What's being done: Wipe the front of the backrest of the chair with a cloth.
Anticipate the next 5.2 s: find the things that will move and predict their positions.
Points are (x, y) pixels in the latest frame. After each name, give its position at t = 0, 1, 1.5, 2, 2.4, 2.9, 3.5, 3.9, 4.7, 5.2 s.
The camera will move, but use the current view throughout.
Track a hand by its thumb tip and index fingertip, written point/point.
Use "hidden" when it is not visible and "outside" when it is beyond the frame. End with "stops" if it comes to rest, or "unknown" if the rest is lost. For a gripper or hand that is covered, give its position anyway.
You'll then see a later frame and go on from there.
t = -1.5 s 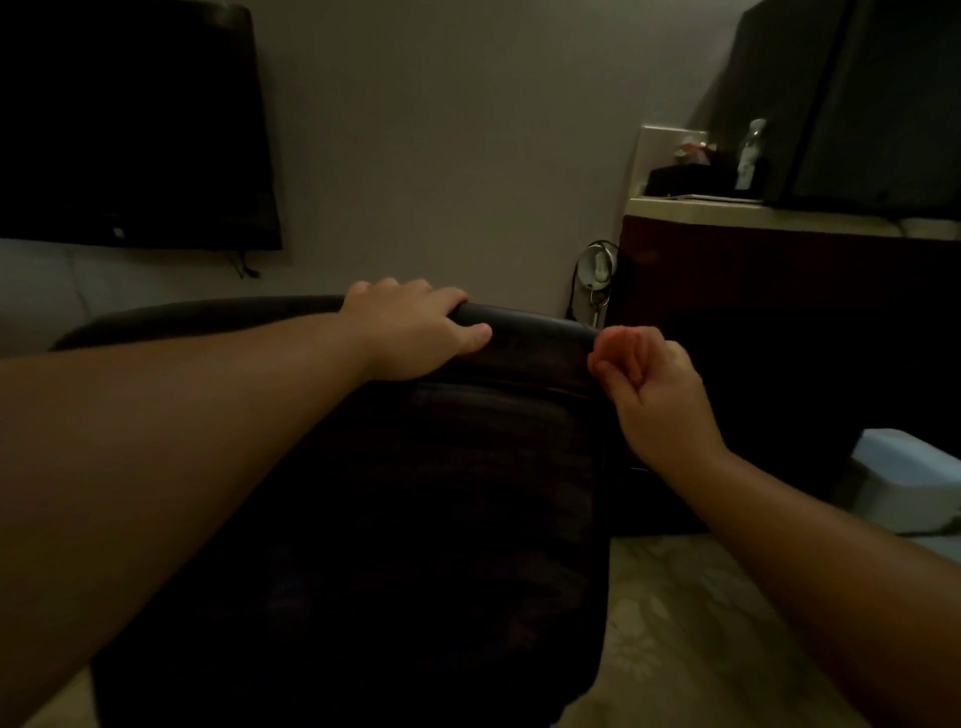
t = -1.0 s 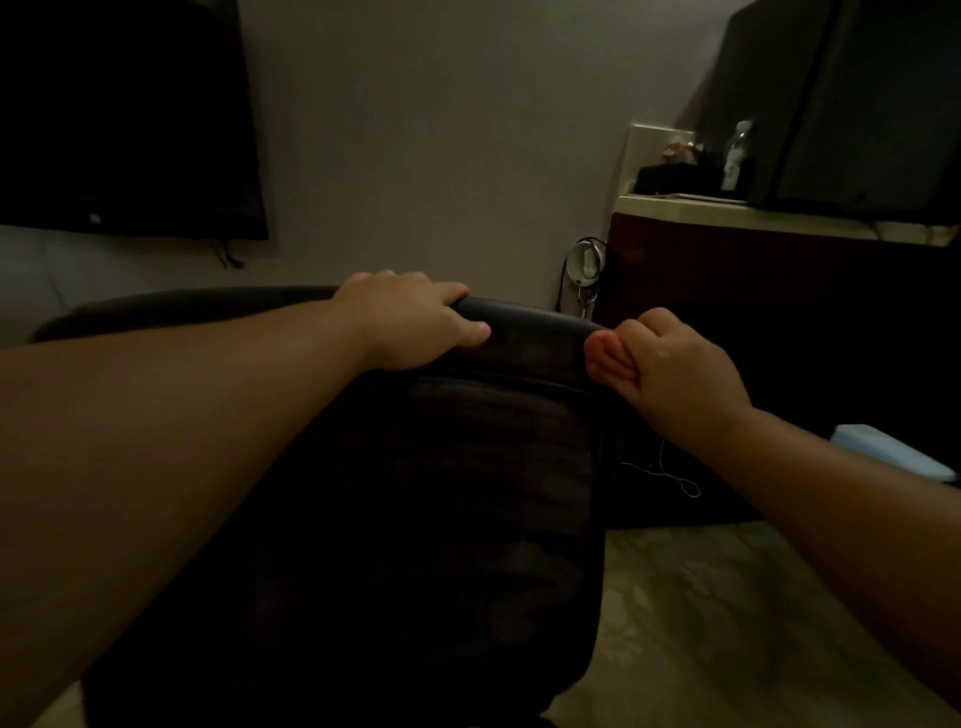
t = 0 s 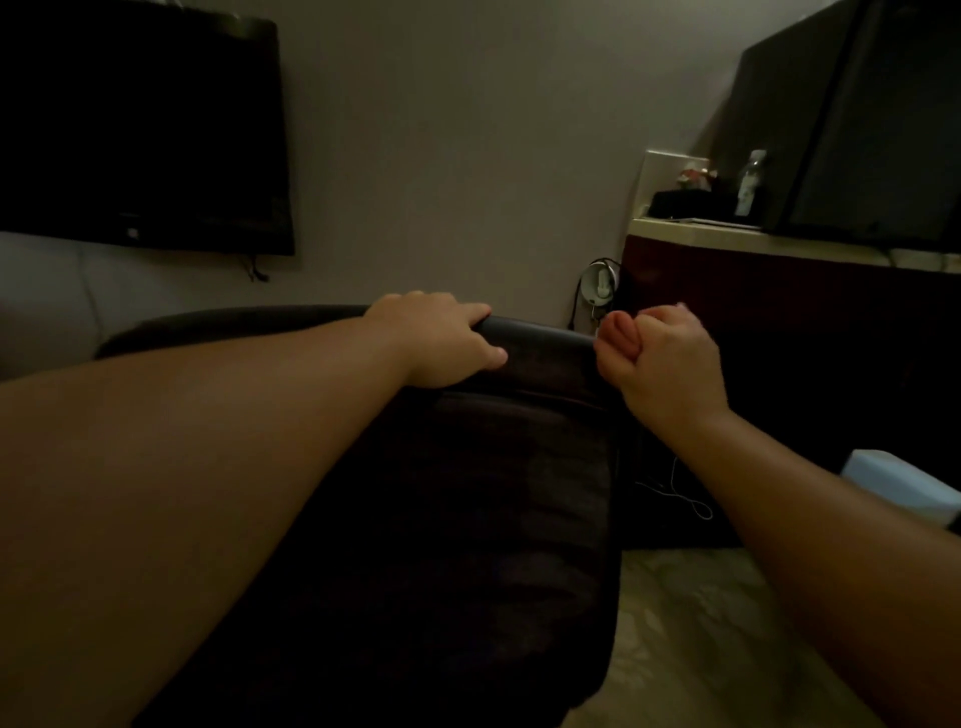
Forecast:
pinkish-red cloth: (619, 336) (612, 326) (641, 314) (606, 355) (605, 348) (602, 338) (587, 318) (549, 331) (473, 334) (496, 305)
left hand: (508, 349)/(490, 304) (500, 355)/(491, 304) (464, 347)/(456, 293) (416, 356)/(404, 296) (416, 357)/(405, 296) (407, 361)/(401, 298) (412, 363)/(405, 295) (407, 362)/(402, 295) (275, 355)/(284, 293) (251, 355)/(275, 295)
right hand: (598, 343)/(623, 364) (591, 343)/(608, 315) (614, 322)/(635, 325) (589, 378)/(605, 344) (576, 372)/(605, 347) (587, 352)/(631, 374) (567, 318)/(615, 340) (533, 327)/(581, 351) (467, 335)/(515, 355) (478, 309)/(525, 332)

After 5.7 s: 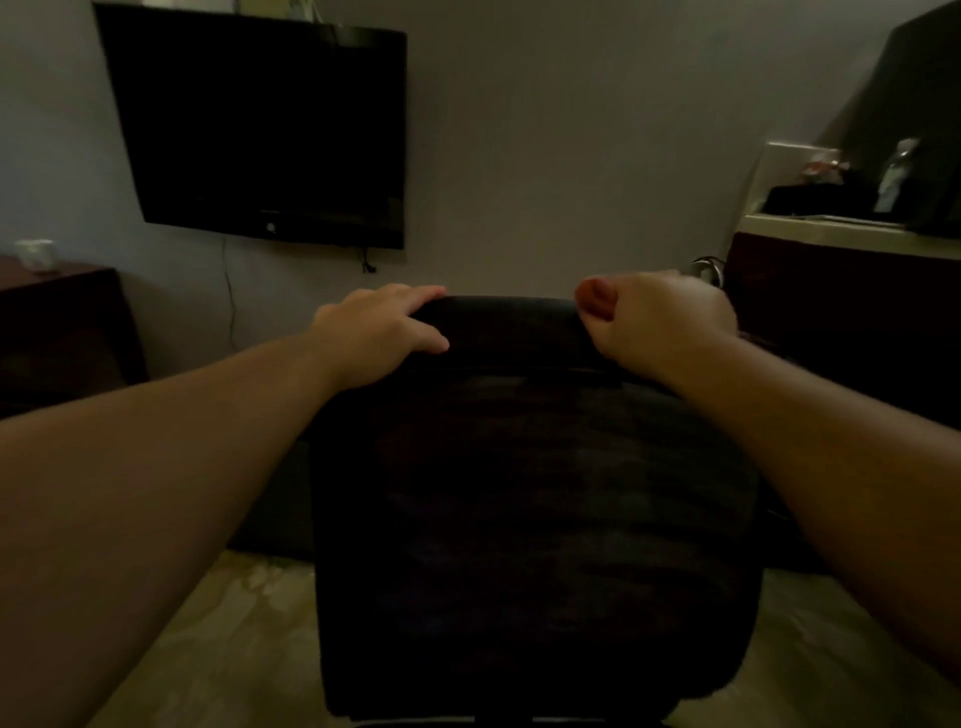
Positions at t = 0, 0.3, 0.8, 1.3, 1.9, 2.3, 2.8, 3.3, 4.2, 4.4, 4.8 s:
pinkish-red cloth: (596, 297) (568, 292) (549, 318) (531, 284) (504, 296) (469, 307) (404, 281) (479, 288) (823, 401) (769, 404) (790, 407)
left hand: (447, 338)/(446, 287) (440, 336)/(444, 289) (380, 323)/(398, 304) (381, 331)/(398, 300) (366, 357)/(393, 296) (311, 325)/(349, 306) (285, 317)/(344, 320) (321, 326)/(359, 334) (561, 341)/(557, 292) (559, 350)/(550, 295) (568, 349)/(555, 293)
right hand: (582, 307)/(624, 328) (560, 304)/(605, 318) (540, 336)/(584, 342) (519, 296)/(565, 308) (498, 314)/(542, 314) (463, 318)/(509, 323) (391, 290)/(431, 296) (466, 290)/(507, 305) (804, 429)/(817, 373) (774, 420)/(771, 371) (781, 417)/(795, 383)

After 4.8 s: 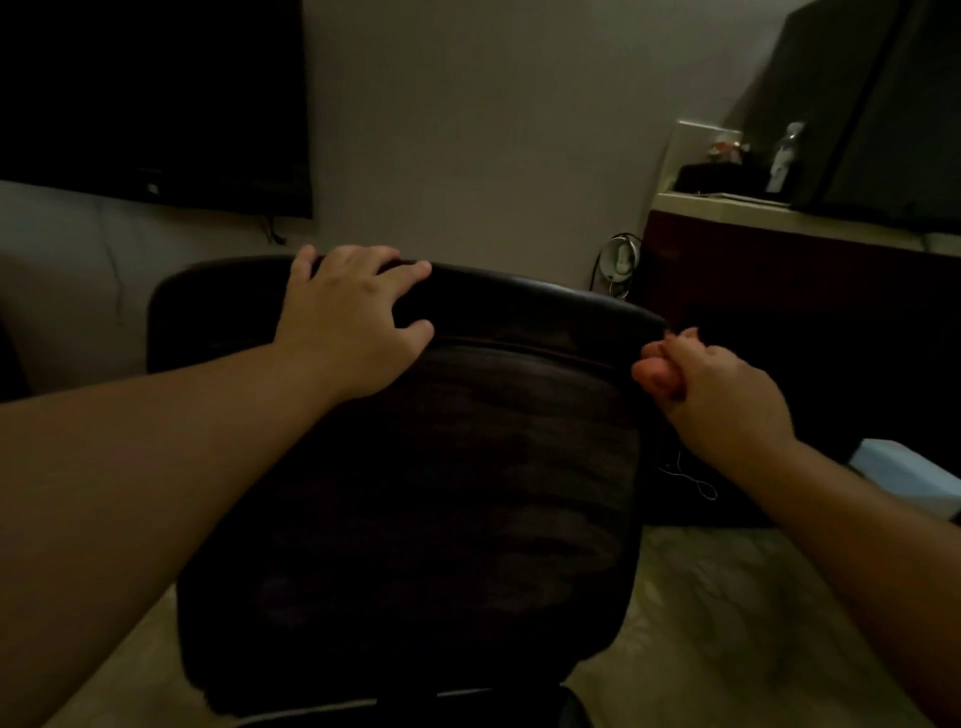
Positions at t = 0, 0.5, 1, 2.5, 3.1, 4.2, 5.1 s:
pinkish-red cloth: (658, 372) (639, 370) (506, 334) (464, 322) (352, 325) (292, 329) (443, 318)
left hand: (431, 316)/(425, 256) (427, 314)/(423, 257) (409, 315)/(411, 257) (211, 309)/(220, 245) (171, 302)/(201, 252) (148, 255)/(209, 258) (233, 279)/(231, 244)
right hand: (650, 382)/(663, 348) (634, 379)/(638, 332) (520, 331)/(509, 304) (446, 325)/(451, 293) (358, 333)/(349, 299) (297, 314)/(296, 296) (438, 307)/(454, 313)

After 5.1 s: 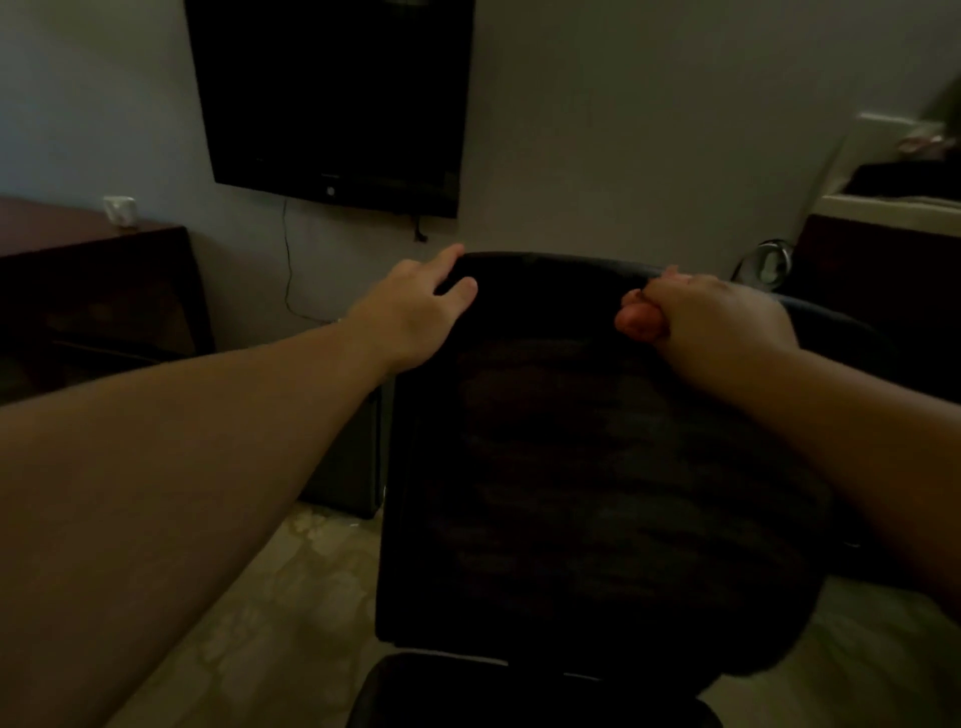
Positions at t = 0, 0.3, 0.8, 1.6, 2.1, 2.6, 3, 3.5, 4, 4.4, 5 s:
pinkish-red cloth: (641, 317) (794, 352) (935, 407) (957, 434) (832, 548) (930, 568) outside (953, 471) (856, 382) (845, 377) (805, 391)
left hand: (479, 272)/(461, 242) (501, 352)/(500, 273) (605, 382)/(625, 304) (670, 377)/(670, 294) (812, 602)/(784, 495) (854, 521)/(864, 513) (885, 507)/(911, 516) (887, 500)/(868, 508) (652, 333)/(657, 276) (649, 328)/(652, 273) (657, 329)/(651, 275)
right hand: (640, 307)/(652, 313) (802, 372)/(823, 369) (907, 428)/(910, 399) (937, 382)/outside (819, 557)/(794, 517) (888, 594)/(873, 509) unknown

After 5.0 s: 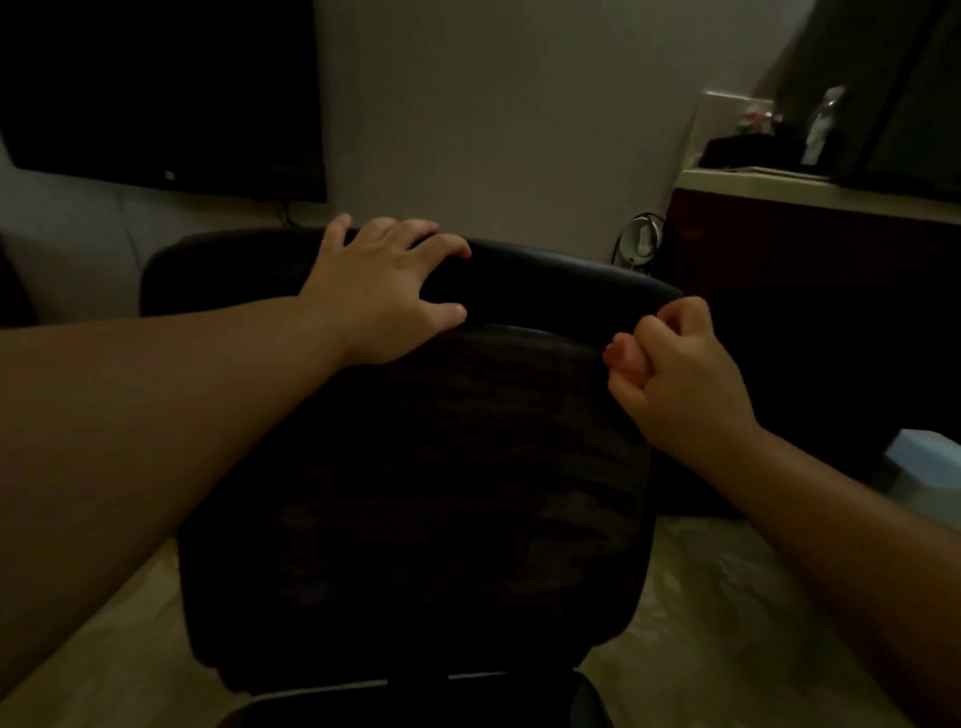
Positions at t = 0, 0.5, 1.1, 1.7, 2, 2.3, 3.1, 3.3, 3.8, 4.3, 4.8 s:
pinkish-red cloth: (628, 357) (615, 366) (544, 335) (550, 329) (503, 365) (440, 349) (359, 357) (406, 278) (301, 306) (224, 407) (167, 411)
left hand: (467, 303)/(468, 245) (468, 304)/(476, 251) (449, 313)/(469, 245) (299, 295)/(300, 218) (257, 279)/(284, 226) (253, 281)/(275, 219) (251, 284)/(275, 221) (268, 285)/(291, 221) (233, 229)/(280, 225) (195, 202)/(264, 228) (129, 214)/(215, 235)
right hand: (612, 359)/(638, 365) (601, 376)/(626, 372) (531, 348)/(552, 340) (538, 348)/(553, 331) (503, 389)/(507, 371) (433, 363)/(455, 351) (342, 357)/(375, 363) (392, 287)/(419, 290) (295, 301)/(319, 300) (216, 399)/(232, 395) (141, 401)/(169, 385)

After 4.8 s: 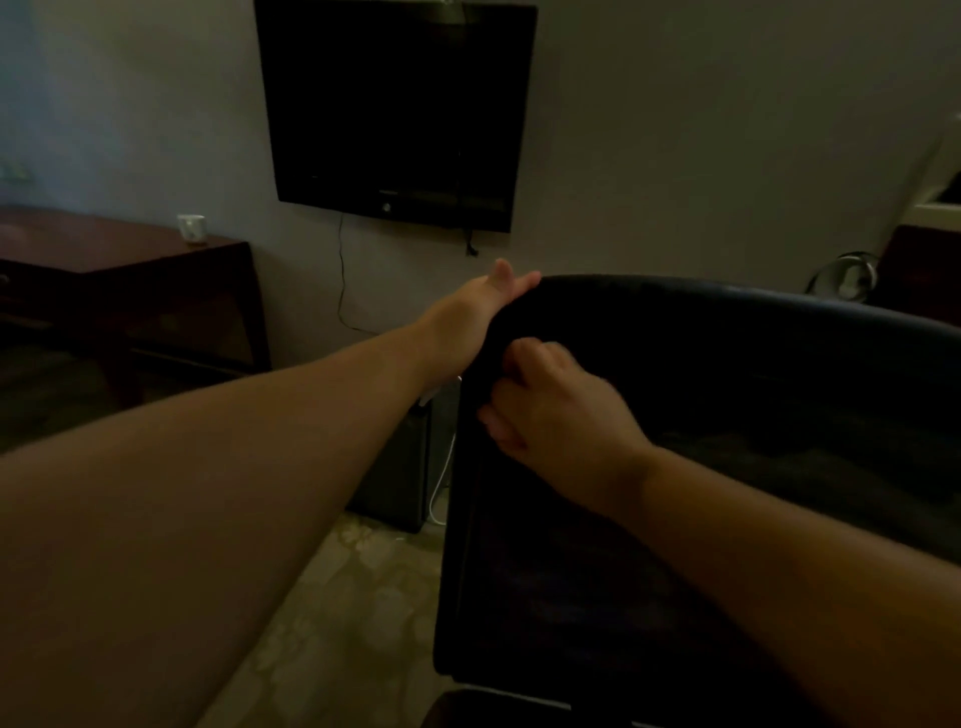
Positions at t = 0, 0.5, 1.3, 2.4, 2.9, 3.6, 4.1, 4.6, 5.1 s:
pinkish-red cloth: (499, 426) (447, 412) outside (874, 467) (849, 491) (739, 485) (754, 444) (712, 373) (626, 409)
left hand: (499, 263)/(536, 279) (511, 253)/(544, 278) (757, 438)/(763, 365) (722, 437)/(742, 363) (698, 451)/(732, 365) (617, 444)/(643, 357) (594, 432)/(623, 345) (518, 425)/(562, 341) (507, 431)/(549, 342)
right hand: (486, 416)/(497, 404) (462, 406)/(443, 380) outside (862, 456)/(886, 466) (846, 486)/(856, 485) (739, 505)/(740, 491) (738, 439)/(746, 438) (710, 370)/(729, 382) (617, 402)/(630, 404)

